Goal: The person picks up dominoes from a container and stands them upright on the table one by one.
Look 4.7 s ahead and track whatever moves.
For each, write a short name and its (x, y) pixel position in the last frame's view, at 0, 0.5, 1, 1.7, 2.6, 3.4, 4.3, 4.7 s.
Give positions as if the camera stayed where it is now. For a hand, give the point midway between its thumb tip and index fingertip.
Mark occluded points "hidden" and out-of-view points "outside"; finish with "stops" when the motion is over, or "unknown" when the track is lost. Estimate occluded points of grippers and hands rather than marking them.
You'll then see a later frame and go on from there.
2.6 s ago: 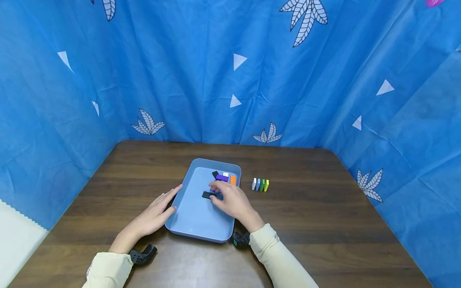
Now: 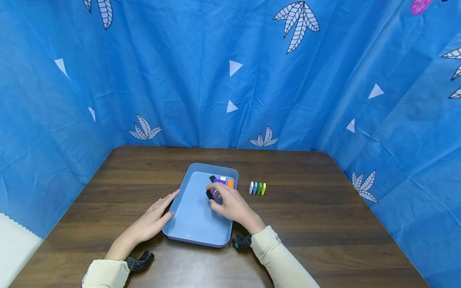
black domino: (210, 195) (212, 194) (219, 189) (232, 181) (248, 174) (259, 173) (270, 176) (270, 181)
right hand: (207, 197) (209, 197) (217, 192) (229, 183) (246, 177) (258, 175) (270, 179) (270, 183)

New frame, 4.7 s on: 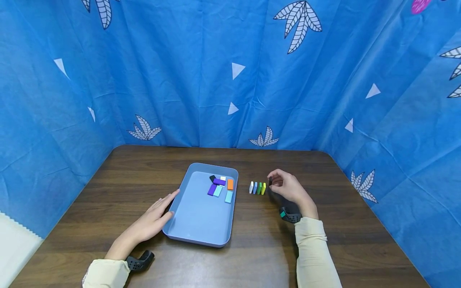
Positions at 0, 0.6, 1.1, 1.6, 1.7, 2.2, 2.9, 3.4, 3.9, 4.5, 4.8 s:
right hand: (271, 184) (269, 190) (268, 192) (266, 192) (266, 191) (265, 181) (251, 180) (237, 185) (226, 190) (216, 193) (215, 195)

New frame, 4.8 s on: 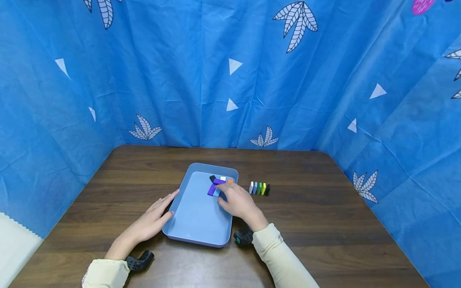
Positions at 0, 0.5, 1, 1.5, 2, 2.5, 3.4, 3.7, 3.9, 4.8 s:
light blue domino: (217, 192) (216, 195) (217, 198) (217, 198) (217, 197) (217, 197) (223, 194) (225, 191) (228, 188) (249, 177)
right hand: (215, 194) (214, 197) (213, 201) (214, 204) (213, 198) (214, 200) (219, 197) (223, 192) (226, 189) (249, 177)

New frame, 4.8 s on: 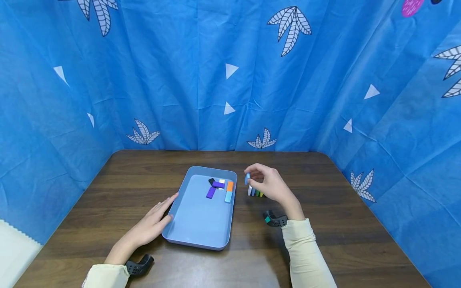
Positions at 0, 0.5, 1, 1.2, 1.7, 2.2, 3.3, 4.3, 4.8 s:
light blue domino: (247, 178) (257, 178) (263, 178) (265, 178) (270, 179) (272, 182) (270, 190) stops
right hand: (246, 179) (256, 179) (262, 178) (264, 177) (270, 178) (273, 181) (272, 189) (269, 193) (267, 194)

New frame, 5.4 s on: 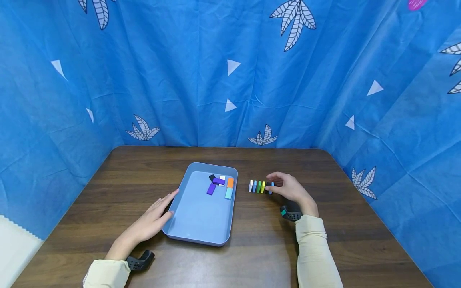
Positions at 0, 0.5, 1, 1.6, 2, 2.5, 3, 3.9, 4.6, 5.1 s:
right hand: (267, 184) (259, 177) (247, 179) (230, 186) (222, 190) (216, 196) (215, 198) (214, 198) (213, 200) (213, 204)

